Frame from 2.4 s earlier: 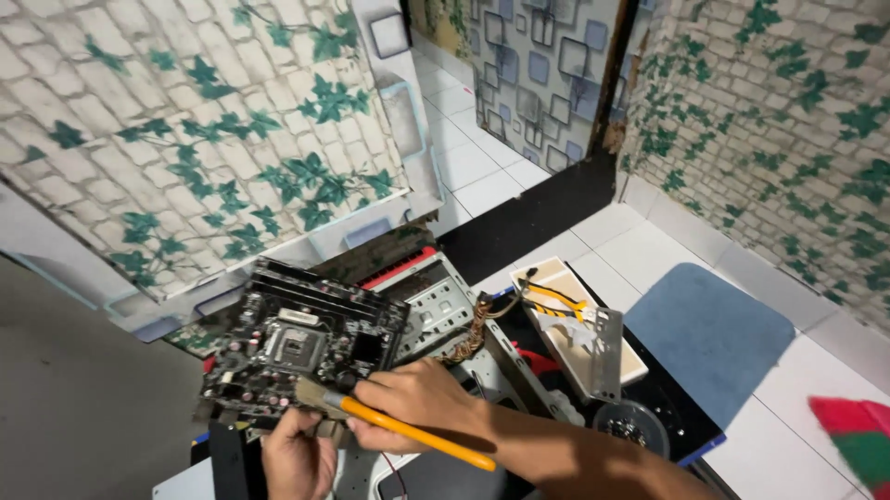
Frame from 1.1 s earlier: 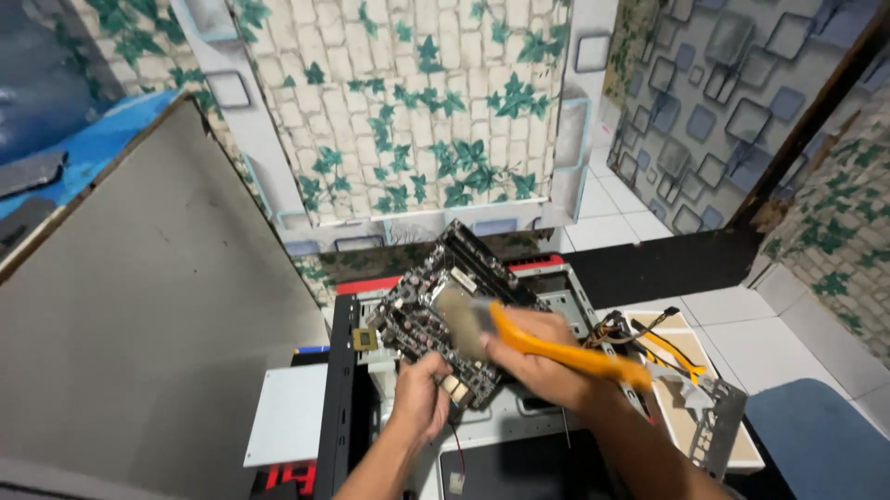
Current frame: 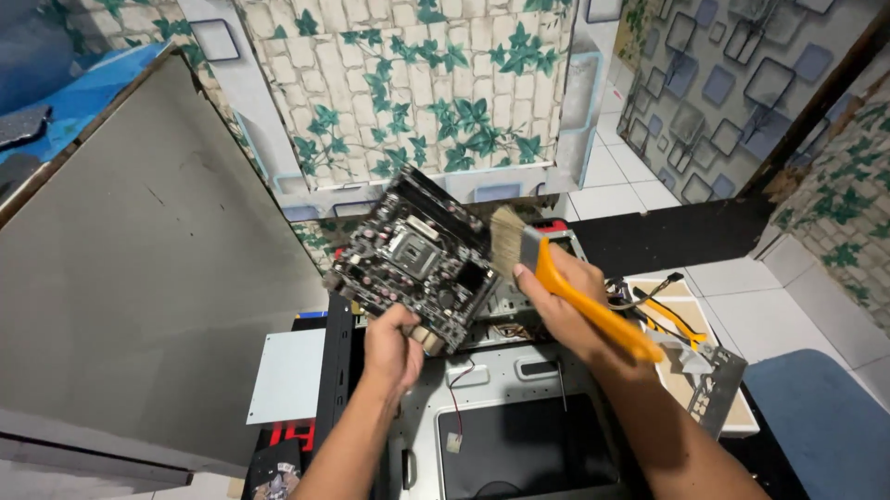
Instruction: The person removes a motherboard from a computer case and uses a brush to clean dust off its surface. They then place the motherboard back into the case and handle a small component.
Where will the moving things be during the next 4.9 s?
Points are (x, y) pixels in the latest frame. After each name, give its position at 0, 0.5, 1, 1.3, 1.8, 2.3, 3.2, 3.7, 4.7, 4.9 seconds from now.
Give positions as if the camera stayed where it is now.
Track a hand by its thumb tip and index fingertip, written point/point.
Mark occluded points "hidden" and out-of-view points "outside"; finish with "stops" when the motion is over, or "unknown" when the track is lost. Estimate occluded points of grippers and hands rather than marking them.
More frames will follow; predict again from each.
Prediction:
black motherboard: (420, 261) (377, 245) (292, 246) (331, 252) (438, 293) (439, 287) (451, 303) (449, 302) (415, 277) (423, 281)
paintbrush with orange handle: (563, 285) (600, 268) (601, 266) (585, 270) (536, 281) (583, 266) (555, 299) (538, 305) (567, 281) (578, 268)
left hand: (419, 314)/(414, 292) (364, 308)/(372, 281) (293, 305)/(305, 269) (309, 307)/(324, 266) (385, 324)/(366, 334) (393, 325)/(388, 306) (428, 340)/(427, 336) (422, 338)/(421, 332) (386, 327)/(380, 320) (387, 327)/(380, 319)
right hand: (518, 264)/(533, 272) (545, 233)/(556, 264) (558, 233)/(563, 247) (537, 241)/(542, 253) (505, 294)/(499, 306) (546, 251)/(540, 272) (521, 281)/(534, 288) (506, 294)/(520, 296) (528, 261)/(536, 270) (544, 249)/(550, 260)

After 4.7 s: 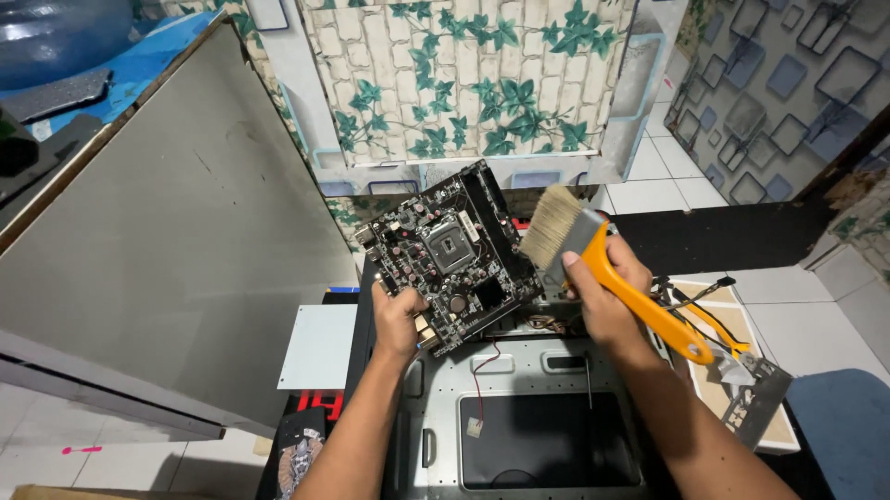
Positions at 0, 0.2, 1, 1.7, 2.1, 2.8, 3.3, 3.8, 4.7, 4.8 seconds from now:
black motherboard: (448, 260) (454, 264) (472, 286) (481, 292) (499, 303) (514, 307) (499, 299) (501, 310) (497, 307) (492, 305)
paintbrush with orange handle: (609, 275) (621, 262) (631, 249) (648, 250) (630, 252) (651, 248) (662, 266) (655, 267) (654, 269) (662, 266)
left hand: (415, 307)/(410, 300) (416, 307)/(409, 299) (426, 314)/(416, 293) (430, 315)/(418, 285) (442, 317)/(428, 285) (452, 322)/(436, 286) (455, 321)/(436, 284) (457, 340)/(461, 319) (444, 334)/(449, 315) (440, 327)/(441, 307)
right hand: (569, 251)/(576, 261) (587, 240)/(592, 252) (602, 231)/(604, 222) (624, 221)/(629, 213) (593, 224)/(571, 220) (581, 247)/(589, 252) (618, 242)/(596, 251) (598, 223)/(587, 261) (584, 245)/(584, 273) (601, 239)/(588, 280)

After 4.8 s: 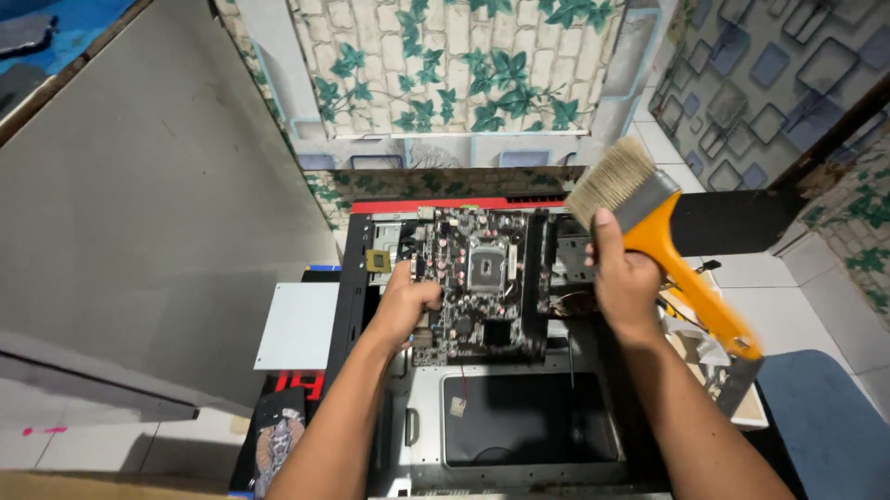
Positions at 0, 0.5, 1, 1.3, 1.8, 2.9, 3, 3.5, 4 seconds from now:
black motherboard: (483, 285) (491, 296) (482, 286) (481, 288) (438, 244) (432, 238) (430, 238) (439, 242) (435, 235)
paintbrush with orange handle: (656, 247) (676, 241) (659, 253) (643, 249) (621, 259) (582, 257) (589, 260) (599, 258) (604, 258)
left hand: (429, 306)/(430, 286) (454, 319)/(456, 308) (435, 307)/(437, 292) (440, 312)/(443, 297) (406, 283)/(401, 275) (407, 285)/(401, 275) (406, 284)/(400, 276) (420, 285)/(415, 289) (414, 284)/(407, 290)
right hand: (596, 219)/(581, 261) (619, 211)/(600, 246) (600, 222)/(586, 255) (581, 208)/(578, 242) (553, 248)/(586, 240) (530, 254)/(535, 279) (534, 239)/(535, 270) (521, 240)/(542, 255) (529, 241)/(552, 254)

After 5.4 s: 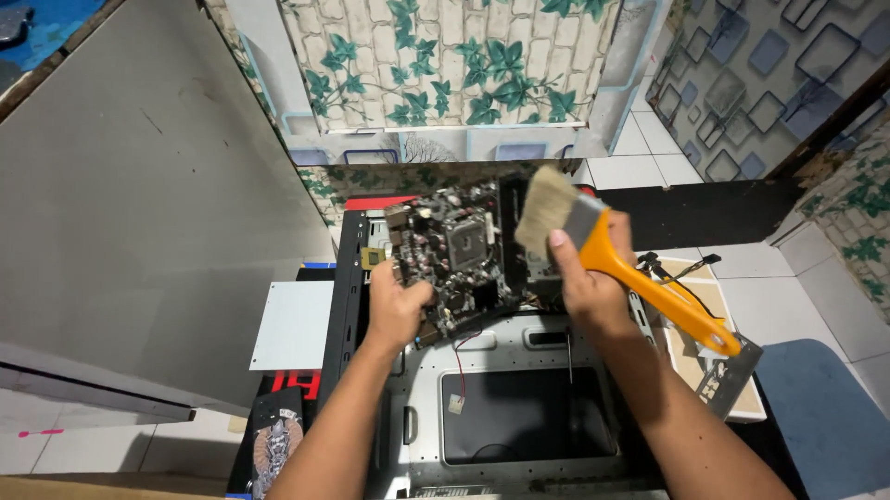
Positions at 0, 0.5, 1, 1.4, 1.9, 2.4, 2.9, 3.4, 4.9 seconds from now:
black motherboard: (456, 258) (437, 247) (458, 254) (457, 254) (440, 247) (422, 235) (408, 230) (395, 223) (381, 220)
paintbrush with orange handle: (615, 261) (584, 254) (582, 253) (605, 254) (600, 253) (622, 245) (610, 234) (570, 235) (565, 167)
left hand: (429, 289)/(425, 289) (417, 286)/(406, 287) (429, 286)/(424, 284) (428, 288)/(420, 286) (420, 284)/(412, 281) (390, 275)/(384, 264) (371, 270)/(359, 253) (361, 272)/(363, 255) (354, 267)/(355, 247)
right hand: (556, 232)/(579, 224) (525, 252)/(543, 236) (515, 243)/(542, 226) (543, 230)/(568, 213) (531, 234)/(550, 215) (553, 215)/(585, 202) (541, 219)/(562, 233) (551, 239)/(554, 226) (569, 183)/(571, 171)

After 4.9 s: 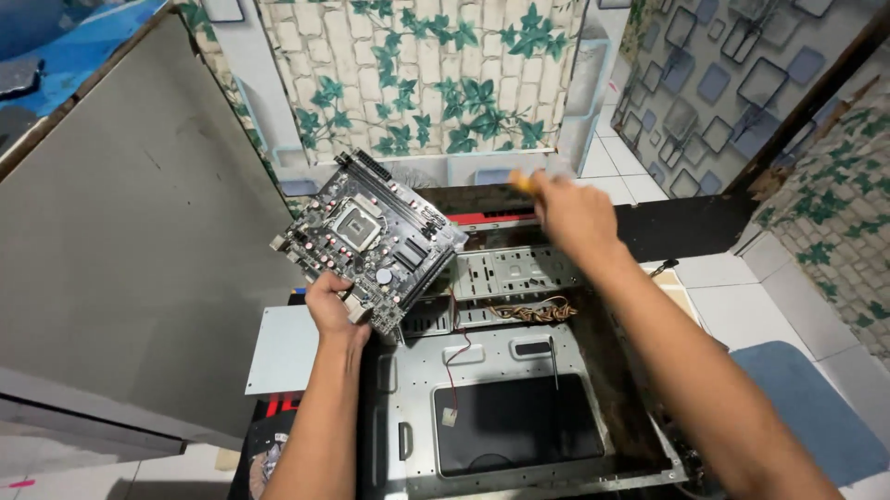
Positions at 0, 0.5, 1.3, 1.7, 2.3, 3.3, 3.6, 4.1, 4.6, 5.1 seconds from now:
black motherboard: (370, 243) (368, 244) (387, 247) (418, 256) (447, 263) (442, 304) (443, 306) (448, 308) stops
paintbrush with orange handle: (535, 187) (604, 155) (536, 294) stops
left hand: (346, 288)/(346, 269) (347, 287)/(346, 273) (361, 280)/(356, 257) (378, 290)/(371, 273) (391, 270)/(380, 246) (452, 313)/(412, 238) (460, 310)/(414, 242) (467, 306)/(415, 244) (453, 310)/(415, 248) (457, 306)/(412, 249)
right hand: (541, 202)/(542, 192) (587, 189)/(596, 184) (551, 283)/(534, 273) (499, 223)/(484, 226) (496, 248)/(482, 269) (468, 295)/(477, 322) (468, 292)/(475, 319) (466, 287)/(471, 319) (466, 288)/(472, 318) (473, 292)/(477, 320)

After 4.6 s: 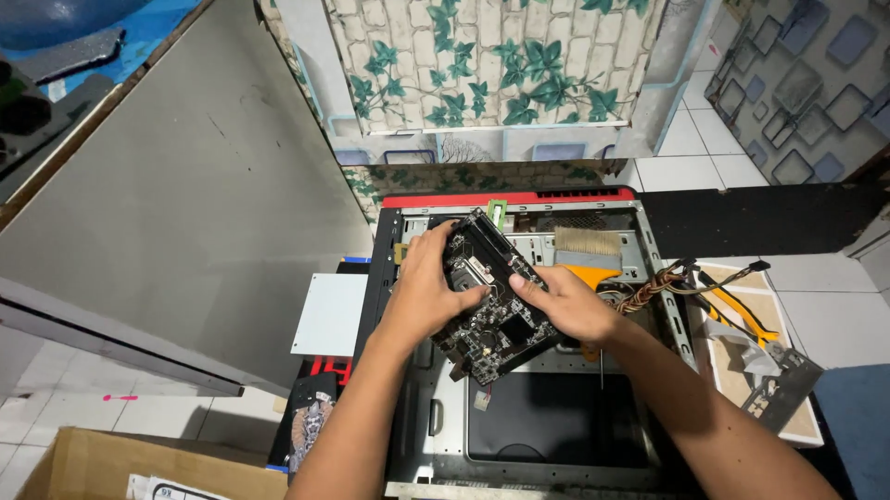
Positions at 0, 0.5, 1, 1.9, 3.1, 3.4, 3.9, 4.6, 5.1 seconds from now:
black motherboard: (485, 294) (485, 297) (499, 296) (489, 314) (493, 316) (493, 302) (516, 236) (550, 203) (550, 195)
left hand: (490, 294)/(454, 226) (494, 291)/(452, 227) (498, 290)/(460, 221) (457, 253)/(437, 235) (451, 250)/(447, 228) (426, 235)/(418, 210) (242, 382)/(240, 371) (284, 454)/(261, 438) (403, 277)/(388, 222)
right hand: (505, 272)/(509, 305) (512, 277)/(515, 307) (513, 268)/(503, 296) (510, 271)/(502, 303) (520, 268)/(517, 295) (521, 264)/(521, 283) (569, 218)/(554, 241) (612, 210)/(581, 197) (620, 201)/(584, 206)

